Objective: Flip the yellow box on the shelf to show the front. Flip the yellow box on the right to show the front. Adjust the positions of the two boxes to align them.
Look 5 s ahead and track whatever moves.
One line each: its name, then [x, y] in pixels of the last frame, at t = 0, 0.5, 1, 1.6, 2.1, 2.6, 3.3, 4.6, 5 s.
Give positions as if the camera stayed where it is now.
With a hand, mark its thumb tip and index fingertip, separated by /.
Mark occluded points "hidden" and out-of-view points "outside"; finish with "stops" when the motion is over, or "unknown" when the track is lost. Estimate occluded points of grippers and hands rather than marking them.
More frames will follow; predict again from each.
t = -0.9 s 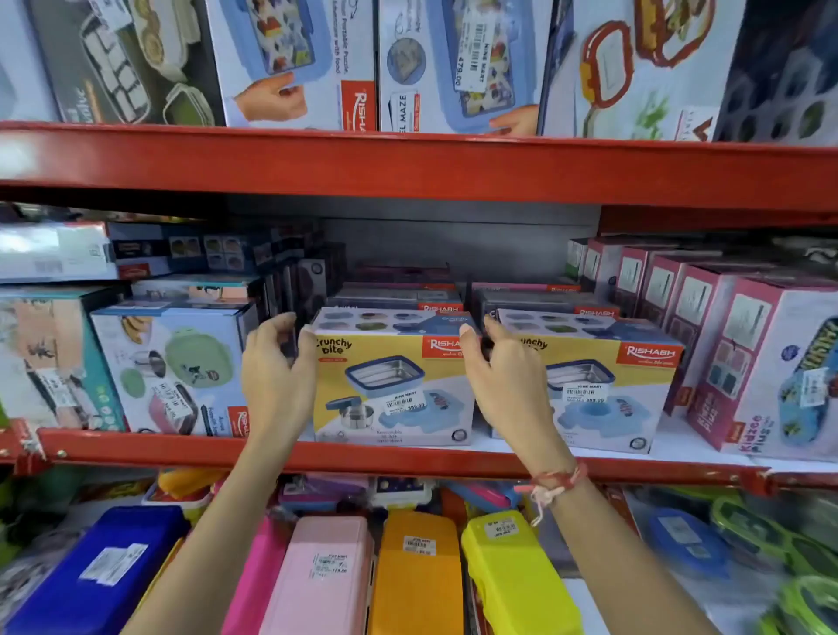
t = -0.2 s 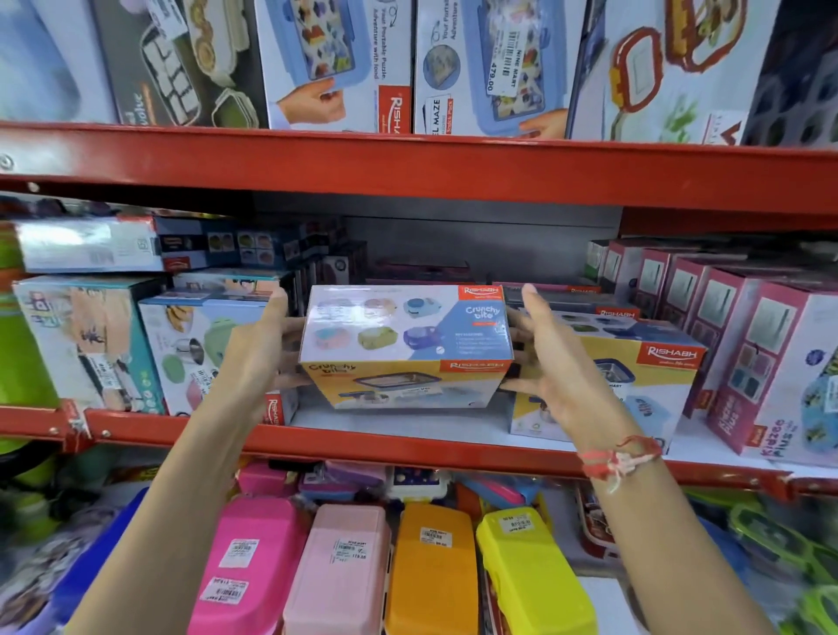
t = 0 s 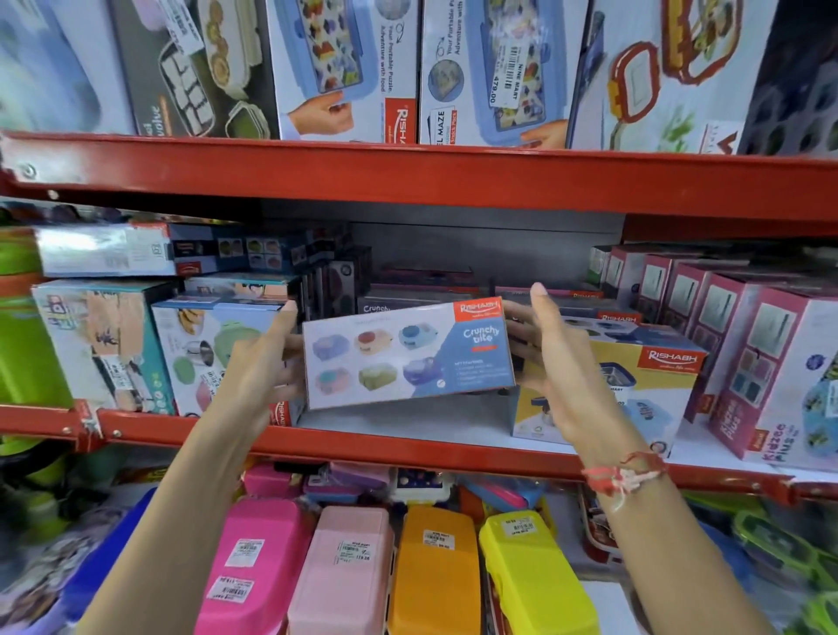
yellow and purple Crunchy Bite box: [407, 354] [414, 351] [406, 367] stops
yellow and purple Crunchy Bite box: [615, 386] [615, 386] [615, 386] [615, 386] [615, 386] [611, 383] [636, 365] [601, 378] [599, 380]
left hand: [297, 302]/[316, 337] [333, 382]/[330, 349] [337, 404]/[324, 363] [339, 414]/[326, 377] [366, 399]/[356, 369] [530, 374]/[519, 367] [527, 326]/[535, 388] [522, 404]/[508, 354] [516, 420]/[513, 363]
right hand: [529, 290]/[490, 311] [491, 342]/[502, 320] [476, 396]/[488, 355] [469, 406]/[482, 373] [519, 400]/[527, 374] [691, 374]/[696, 366] [742, 318]/[705, 344] [667, 402]/[695, 349] [658, 410]/[685, 366]

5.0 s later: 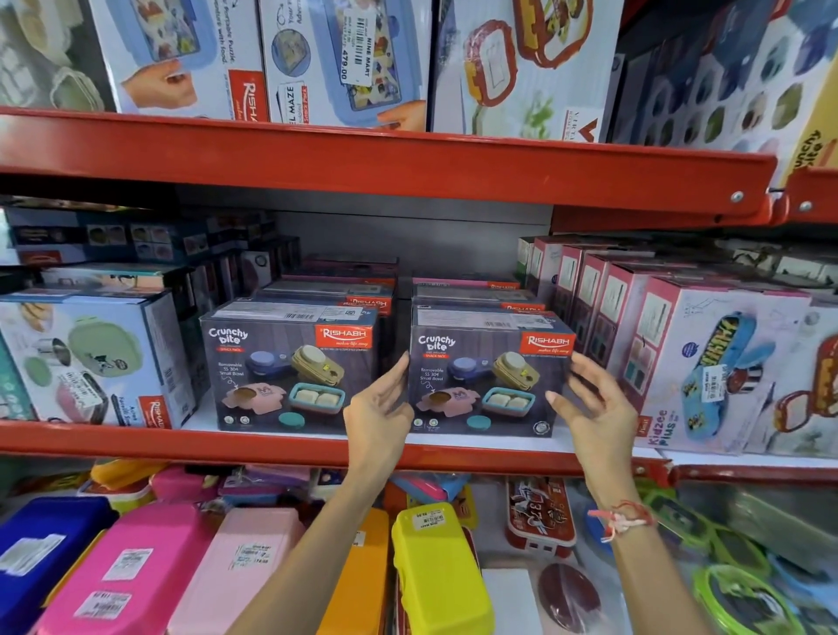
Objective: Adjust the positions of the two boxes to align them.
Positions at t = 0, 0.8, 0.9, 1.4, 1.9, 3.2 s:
yellow and purple Crunchy Bite box: [291, 369] [291, 369] [291, 369] [281, 375] [273, 377] [283, 375]
left hand: [406, 414]/[405, 356] [137, 364]/[176, 343] [129, 360]/[185, 339] [116, 377]/[197, 347] [129, 378]/[179, 356] [382, 390]/[421, 372]
right hand: [548, 400]/[571, 356] [356, 389]/[375, 351] [359, 380]/[375, 345] [357, 391]/[372, 353] [357, 403]/[376, 357] [634, 394]/[582, 373]

